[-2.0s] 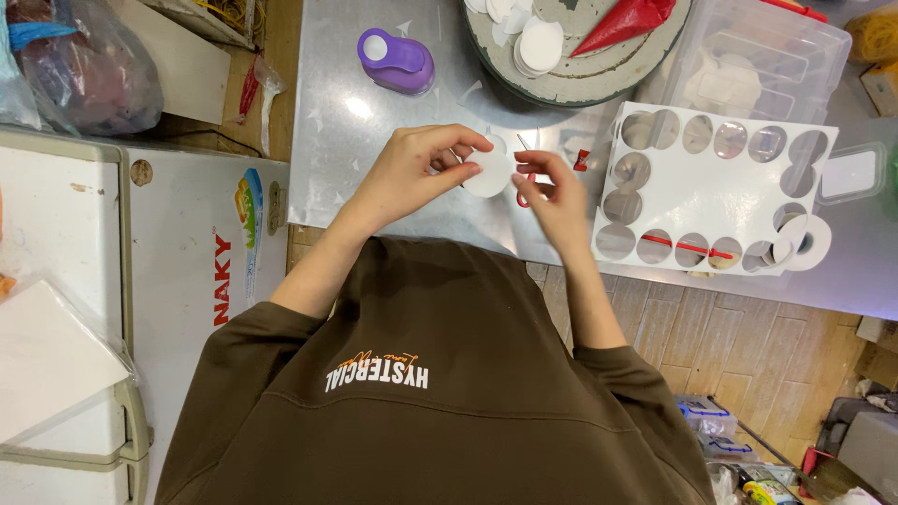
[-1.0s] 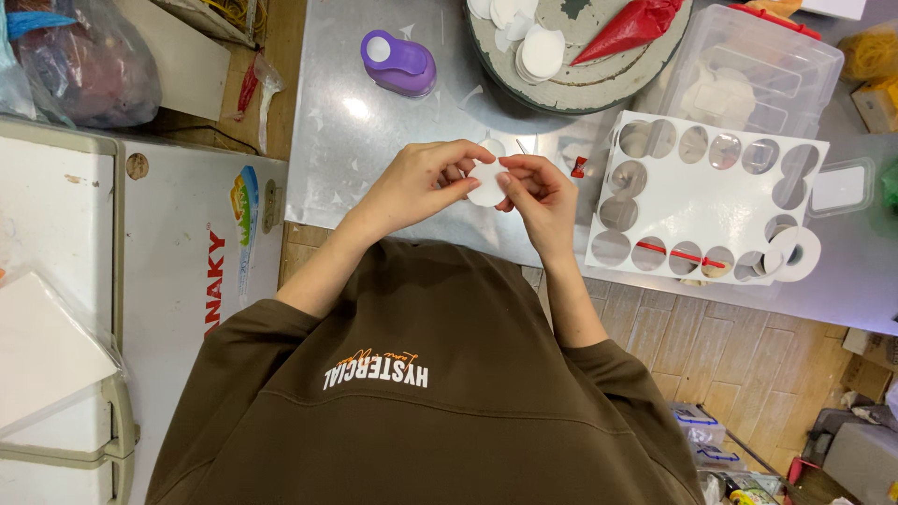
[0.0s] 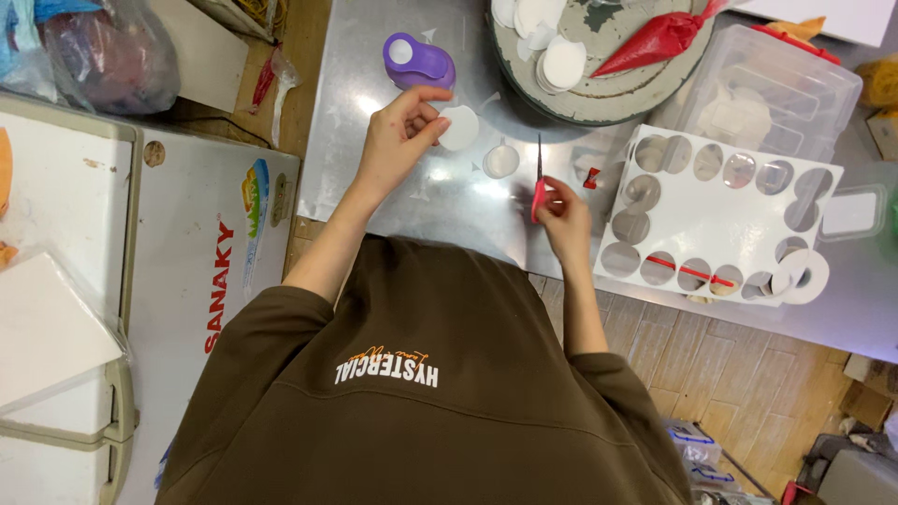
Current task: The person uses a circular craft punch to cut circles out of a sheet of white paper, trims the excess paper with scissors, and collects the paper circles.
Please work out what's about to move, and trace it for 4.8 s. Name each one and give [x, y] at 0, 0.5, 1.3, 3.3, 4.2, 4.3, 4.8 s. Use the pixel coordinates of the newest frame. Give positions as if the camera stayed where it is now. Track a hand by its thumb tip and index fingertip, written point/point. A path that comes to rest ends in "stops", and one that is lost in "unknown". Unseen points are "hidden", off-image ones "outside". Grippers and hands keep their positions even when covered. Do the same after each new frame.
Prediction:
red-handled scissors: [539, 184] [474, 193] [454, 193] [568, 154] [586, 169] stops
white paper circle: [457, 128] [480, 130] [479, 136] hidden [547, 3] stops
white paper circle: [501, 161] [501, 161] [501, 161] [501, 161] [503, 161] [507, 160] [515, 130]
white paper circle: hidden hidden hidden hidden [512, 161] [522, 161] [572, 162]
left hand: [448, 122]/[448, 100] [468, 123]/[461, 97] [471, 129]/[466, 107] unknown
right hand: [532, 208]/[541, 180] [477, 213]/[479, 178] [472, 202]/[476, 173] [538, 200]/[556, 179] [500, 168]/[513, 156] [511, 164]/[520, 155] [575, 162]/[576, 153]

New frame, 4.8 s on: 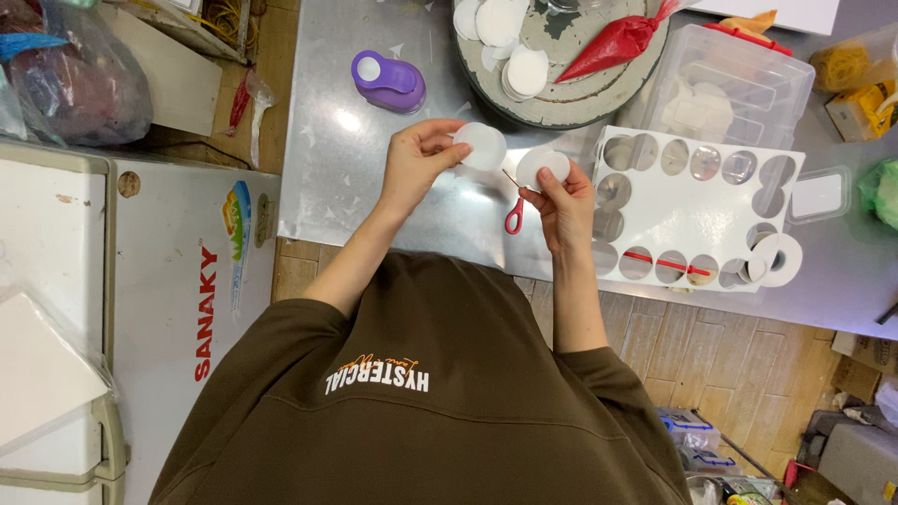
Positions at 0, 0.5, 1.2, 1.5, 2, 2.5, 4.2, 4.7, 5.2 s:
white paper circle: [480, 146] [490, 160] [477, 143] [479, 148] [477, 146] [487, 154] hidden outside outside
white paper circle: [542, 170] [523, 172] [530, 173] [530, 178] [526, 173] [492, 157] hidden hidden hidden
left hand: [466, 148]/[462, 128] [480, 160]/[479, 154] [470, 150]/[469, 126] [463, 148]/[458, 101] [464, 150]/[470, 112] [484, 151]/[486, 110] [439, 141]/[443, 108] [438, 138]/[444, 113] [446, 145]/[454, 121]
right hand: [544, 170]/[545, 160] [522, 174]/[529, 166] [526, 175]/[534, 171] [530, 180]/[532, 161] [534, 171]/[533, 158] [502, 160]/[499, 132] unknown

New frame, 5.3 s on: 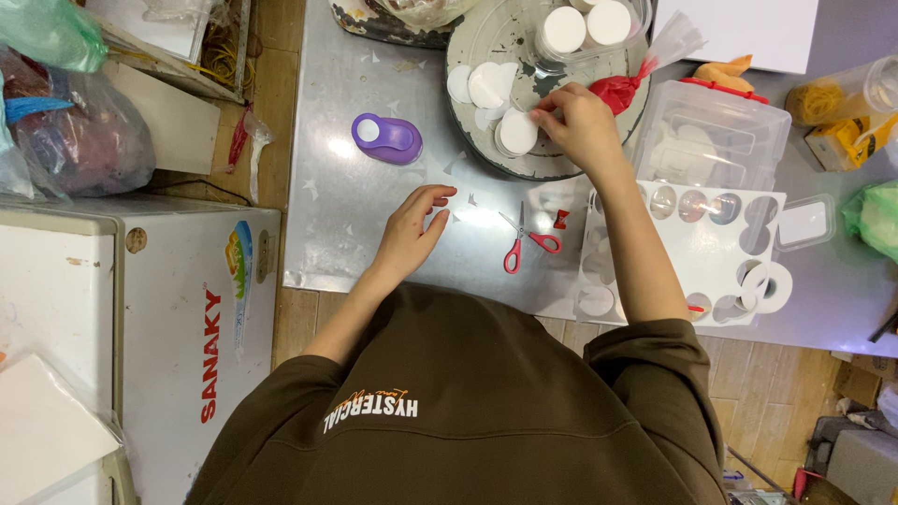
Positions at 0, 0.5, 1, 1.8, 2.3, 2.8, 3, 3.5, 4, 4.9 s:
white paper sheet with punched holes: [695, 254] [695, 254] [695, 254] [695, 254] [695, 254] [687, 246] [661, 259] [545, 257] [376, 302] [220, 367]
white paper circle: [518, 132] [520, 129] [513, 141] [516, 131] [528, 116] stops
left hand: [445, 214]/[452, 192] [443, 212]/[450, 193] [478, 167]/[480, 153] [509, 152]/[514, 139] [563, 213]/[559, 209] [628, 238]/[613, 249] [598, 246]/[583, 259] [478, 270]/[468, 282] [228, 332]/[264, 298] [203, 363]/[235, 313]
right hand: [535, 116]/[543, 109] [540, 110]/[549, 115] [534, 138]/[534, 146] [534, 127]/[554, 128] [497, 275]/[504, 278] [548, 300]/[551, 307] [623, 313]/[623, 297] [529, 265]/[517, 274] [409, 310]/[415, 292] [285, 413]/[314, 378]

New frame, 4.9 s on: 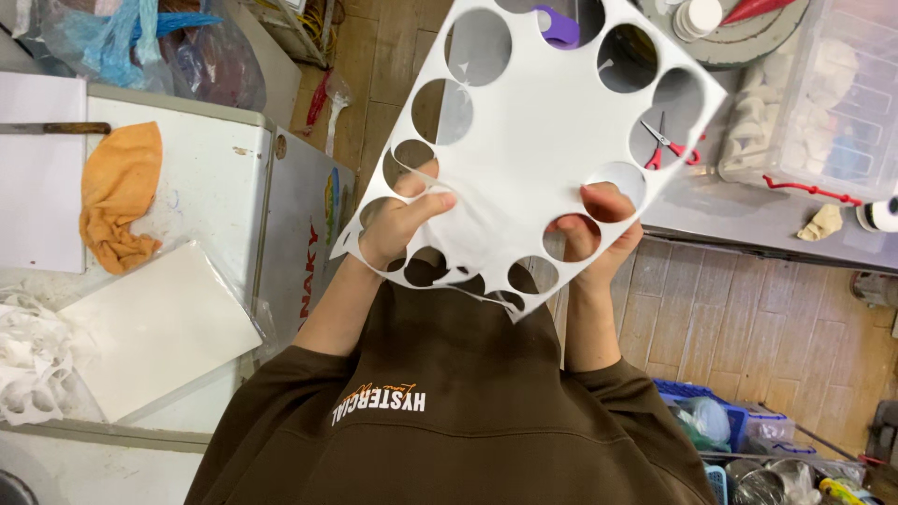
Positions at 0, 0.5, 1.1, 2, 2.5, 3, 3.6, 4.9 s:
red-handled scissors: [664, 143] [664, 143] [664, 143] [664, 143] [664, 143] [664, 143] [660, 153] [636, 157]
white paper sheet with punched holes: [533, 151] [527, 200] [523, 182] [484, 114] [522, 84] [574, 66] [570, 56] [579, 65]
left hand: [443, 198]/[450, 170] [451, 211]/[474, 171] [482, 194]/[503, 148] [505, 173]/[502, 162] [527, 174]/[519, 170] [598, 88]/[594, 106] [581, 79]/[585, 103] [577, 68]/[584, 84]
right hand: [561, 220]/[583, 193] [590, 227]/[595, 219] [570, 218]/[577, 205] [581, 166]/[582, 140] [592, 138]/[599, 142] [666, 108]/[659, 111] [655, 171]/[671, 155] [642, 186]/[621, 172]

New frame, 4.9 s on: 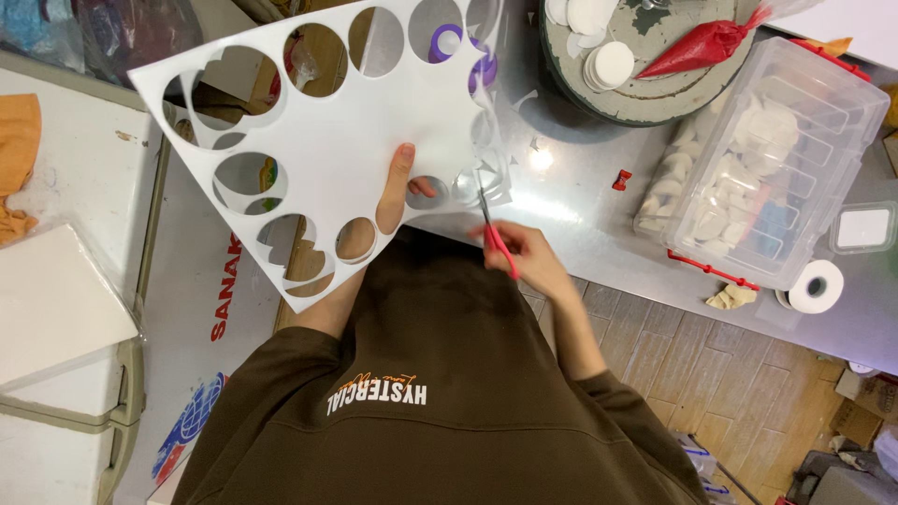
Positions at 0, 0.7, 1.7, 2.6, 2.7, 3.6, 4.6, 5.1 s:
red-handled scissors: [490, 227] [506, 193] [518, 184] [525, 205] [528, 207] [540, 223] [528, 209] [521, 200]
white paper sheet with punched holes: [351, 147] [378, 150] [396, 159] [389, 143] [383, 144] [401, 145] [407, 149] [418, 154]
left hand: [391, 135]/[419, 148] [439, 164]/[461, 177] [450, 181]/[463, 191] [424, 190]/[427, 189] [423, 193]/[425, 192] [428, 192]/[430, 189] [439, 203]/[439, 206] [443, 213]/[445, 209]
right hand: [481, 262]/[475, 239] [491, 224]/[481, 197] [512, 206]/[493, 183] [522, 241]/[502, 215] [528, 245]/[511, 218] [544, 269]/[521, 227] [524, 247]/[521, 223] [524, 242]/[528, 221]

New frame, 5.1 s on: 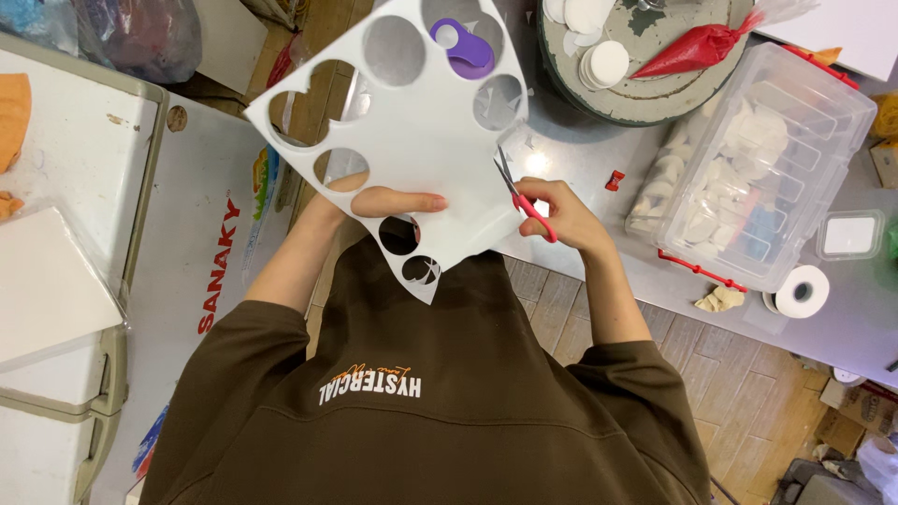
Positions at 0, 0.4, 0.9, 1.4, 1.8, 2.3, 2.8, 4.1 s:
red-handled scissors: [518, 195] [514, 189] [521, 179] [571, 186] [526, 179] [519, 179] [518, 175] [537, 198]
white paper sheet with punched holes: [417, 143] [427, 148] [434, 156] [436, 143] [450, 153] [451, 150] [451, 149] [410, 204]
left hand: [441, 202]/[443, 200] [445, 212]/[448, 205] [448, 216]/[450, 203] [431, 142]/[437, 133] [449, 163]/[452, 156] [452, 160]/[453, 158] [451, 158]/[457, 154] [427, 190]/[423, 186]
right hand: [520, 235]/[524, 214] [507, 229]/[511, 201] [490, 210]/[507, 193] [547, 207]/[531, 173] [512, 197]/[509, 179] [497, 187]/[503, 177] [500, 187]/[501, 175] [537, 239]/[528, 213]

